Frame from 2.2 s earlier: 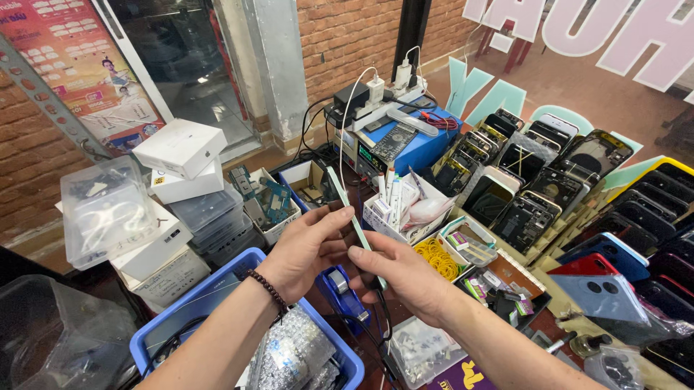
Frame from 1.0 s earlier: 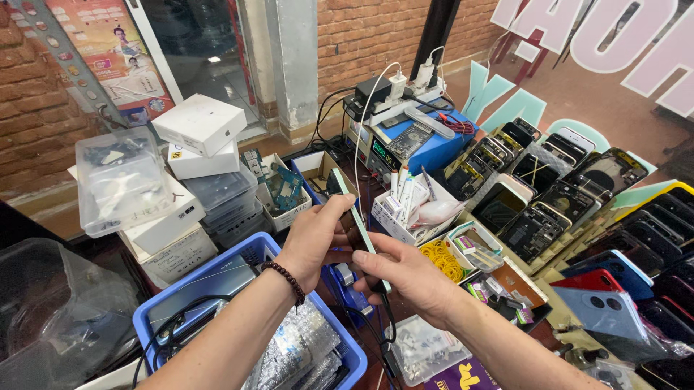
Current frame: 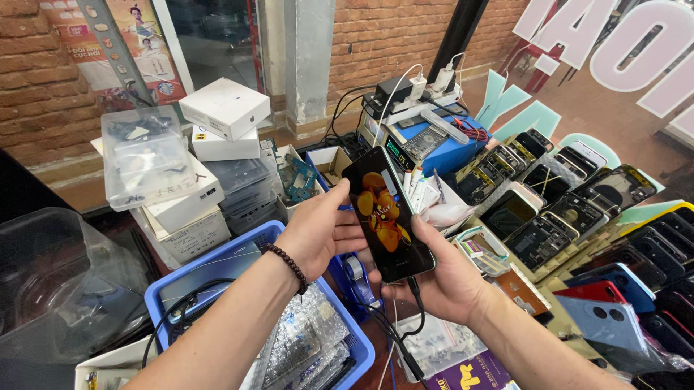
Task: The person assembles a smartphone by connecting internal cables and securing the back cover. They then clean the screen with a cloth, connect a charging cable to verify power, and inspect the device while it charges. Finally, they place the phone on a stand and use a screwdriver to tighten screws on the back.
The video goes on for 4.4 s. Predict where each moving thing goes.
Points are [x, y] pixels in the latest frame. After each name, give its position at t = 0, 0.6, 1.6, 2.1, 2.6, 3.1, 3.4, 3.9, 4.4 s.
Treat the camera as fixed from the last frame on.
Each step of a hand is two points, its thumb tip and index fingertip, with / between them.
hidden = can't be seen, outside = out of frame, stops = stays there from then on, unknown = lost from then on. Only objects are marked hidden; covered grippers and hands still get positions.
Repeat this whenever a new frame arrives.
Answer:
mint green smartphone with open back: [387, 216] [392, 214] [397, 212] [395, 212] [364, 198] [336, 187] [342, 195] [338, 202] [347, 214]
black charging cable: [408, 334] [410, 333] [413, 329] [409, 329] [415, 328] [414, 317] [421, 326] [407, 358] [402, 350]
left hand: [342, 181]/[358, 200] [354, 180]/[366, 195] [365, 194]/[369, 200] [363, 196]/[366, 199] [387, 192]/[382, 207] [353, 173]/[355, 192] [355, 179]/[358, 198] [351, 187]/[355, 207] [359, 198]/[359, 216]
right hand: [421, 215]/[376, 233] [425, 214]/[378, 231] [444, 204]/[381, 222] [441, 202]/[373, 224] [397, 196]/[361, 223] [383, 219]/[377, 237] [379, 248]/[380, 242] [392, 316]/[397, 323] [384, 322]/[393, 320]

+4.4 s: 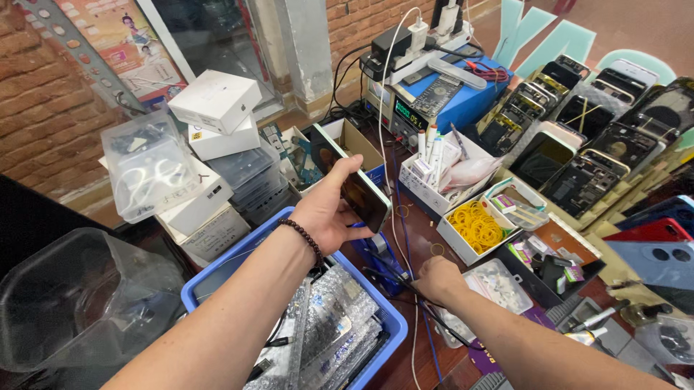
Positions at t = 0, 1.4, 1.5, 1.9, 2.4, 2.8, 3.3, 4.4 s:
mint green smartphone with open back: [349, 179] [365, 144] [359, 128] [305, 89] [304, 140] [335, 161] [345, 146] [350, 152]
black charging cable: [432, 309] [475, 318] [475, 318] [475, 318] [491, 233] [450, 300] stops
white charging cable: [384, 179] [390, 139] [383, 127] [402, 194] [384, 192] [396, 146] [398, 228] [403, 260]
left hand: [357, 159]/[364, 179] [355, 121]/[382, 149] [348, 103]/[382, 131] [290, 53]/[329, 91] [303, 109]/[319, 139] [340, 136]/[352, 166] [334, 109]/[368, 146] [349, 120]/[369, 139]
right hand: [414, 283]/[424, 280] [408, 101]/[395, 113] [411, 111]/[392, 138] [441, 266]/[451, 274] [512, 178]/[522, 195] [463, 169]/[457, 186] [444, 148]/[429, 146] [405, 179]/[415, 186]

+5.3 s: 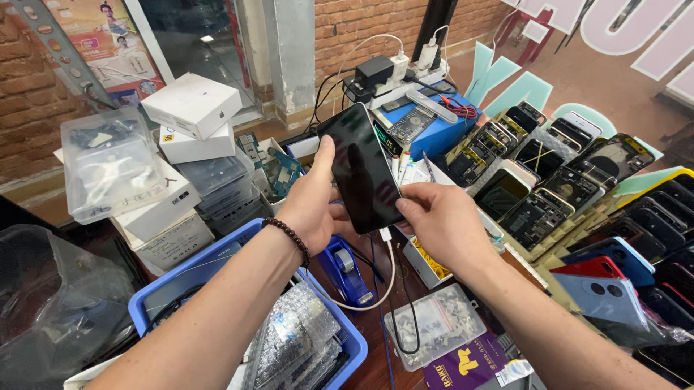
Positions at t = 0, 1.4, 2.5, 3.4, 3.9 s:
mint green smartphone with open back: [361, 168] [362, 167] [352, 169] [331, 169] [341, 172]
white charging cable: [352, 308] [346, 308] [345, 309] [349, 290] [358, 288]
left hand: [326, 139]/[362, 167] [341, 176]/[348, 170] [354, 164]/[359, 173] [344, 139]/[350, 161] [349, 135]/[355, 159]
right hand: [400, 204]/[396, 199] [398, 204]/[387, 200] [387, 207]/[387, 196] [371, 215]/[373, 217] [380, 213]/[383, 213]

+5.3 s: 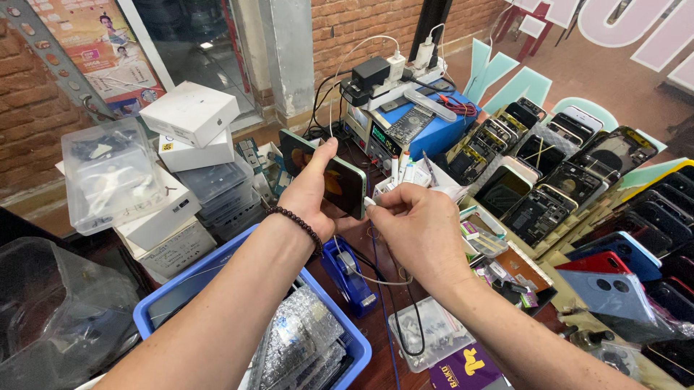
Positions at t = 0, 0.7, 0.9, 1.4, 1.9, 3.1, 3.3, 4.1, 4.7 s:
mint green smartphone with open back: [324, 174] [332, 172] [359, 167] [359, 170] [358, 171] [331, 177] [324, 169] [517, 272] outside
white charging cable: [371, 281] [362, 301] [351, 309] [354, 307] [353, 307] [371, 295] [372, 294] [342, 231] [342, 231]
left hand: [333, 139]/[350, 160] [357, 160]/[353, 173] [344, 172]/[353, 168] [339, 188]/[343, 171] [340, 190]/[343, 171] [345, 153]/[352, 170] [335, 143]/[342, 161] [493, 241]/[528, 272] outside
right hand: [372, 207]/[378, 209] [374, 211]/[378, 192] [396, 206]/[394, 202] [397, 216]/[391, 208] [396, 216]/[391, 209] [371, 220]/[380, 220] [378, 221]/[388, 224] [561, 293]/[538, 284] outside

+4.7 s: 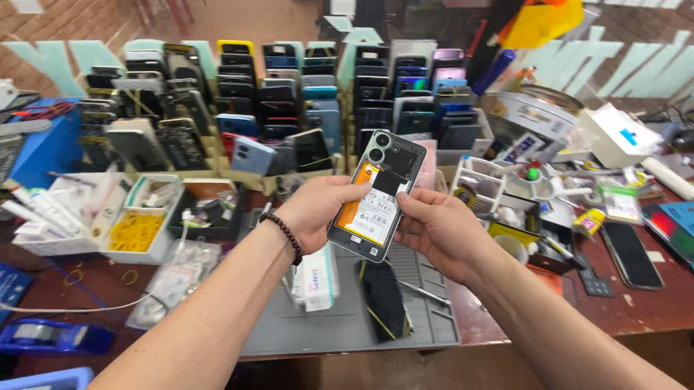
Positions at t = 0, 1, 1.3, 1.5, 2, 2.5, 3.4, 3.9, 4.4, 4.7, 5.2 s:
mint green smartphone with open back: [376, 195] outside outside outside outside outside outside outside stops
left hand: [366, 184]/[376, 188] outside outside outside outside outside outside outside outside outside outside
right hand: [404, 195]/[392, 195] outside outside outside outside outside outside outside outside outside outside

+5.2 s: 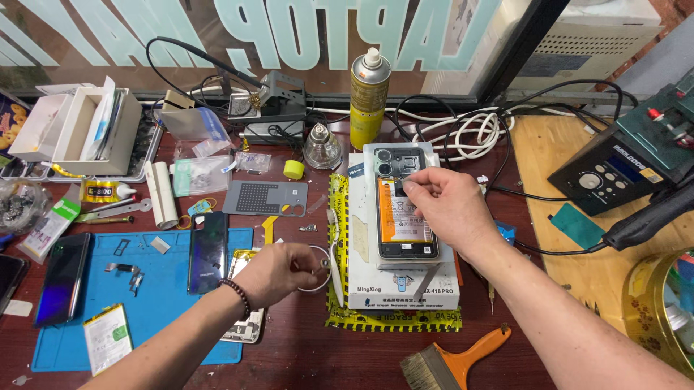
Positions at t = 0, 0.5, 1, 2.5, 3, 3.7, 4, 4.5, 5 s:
slim brass screwdriver: [322, 265] [420, 164] [489, 296] [493, 294] [493, 294] hidden hidden hidden hidden
brass screwdriver with black cap: [491, 295] [491, 295] hidden [502, 208] [456, 177] [457, 185] [471, 182] [477, 162] [469, 101]
left hand: [315, 283]/[311, 277] [411, 193]/[400, 194] [398, 175]/[395, 179] [343, 196]/[343, 199] [350, 201]/[352, 196] [365, 190]/[372, 187] [367, 189]/[367, 187] [361, 171]/[360, 166] [384, 152]/[391, 147]
right hand: [407, 188]/[406, 187] [458, 165]/[443, 160] [482, 271]/[488, 277] [490, 205]/[499, 198] [458, 170]/[463, 165] [461, 182]/[464, 180] [470, 181]/[475, 177] [464, 163]/[473, 156] [454, 110]/[511, 61]

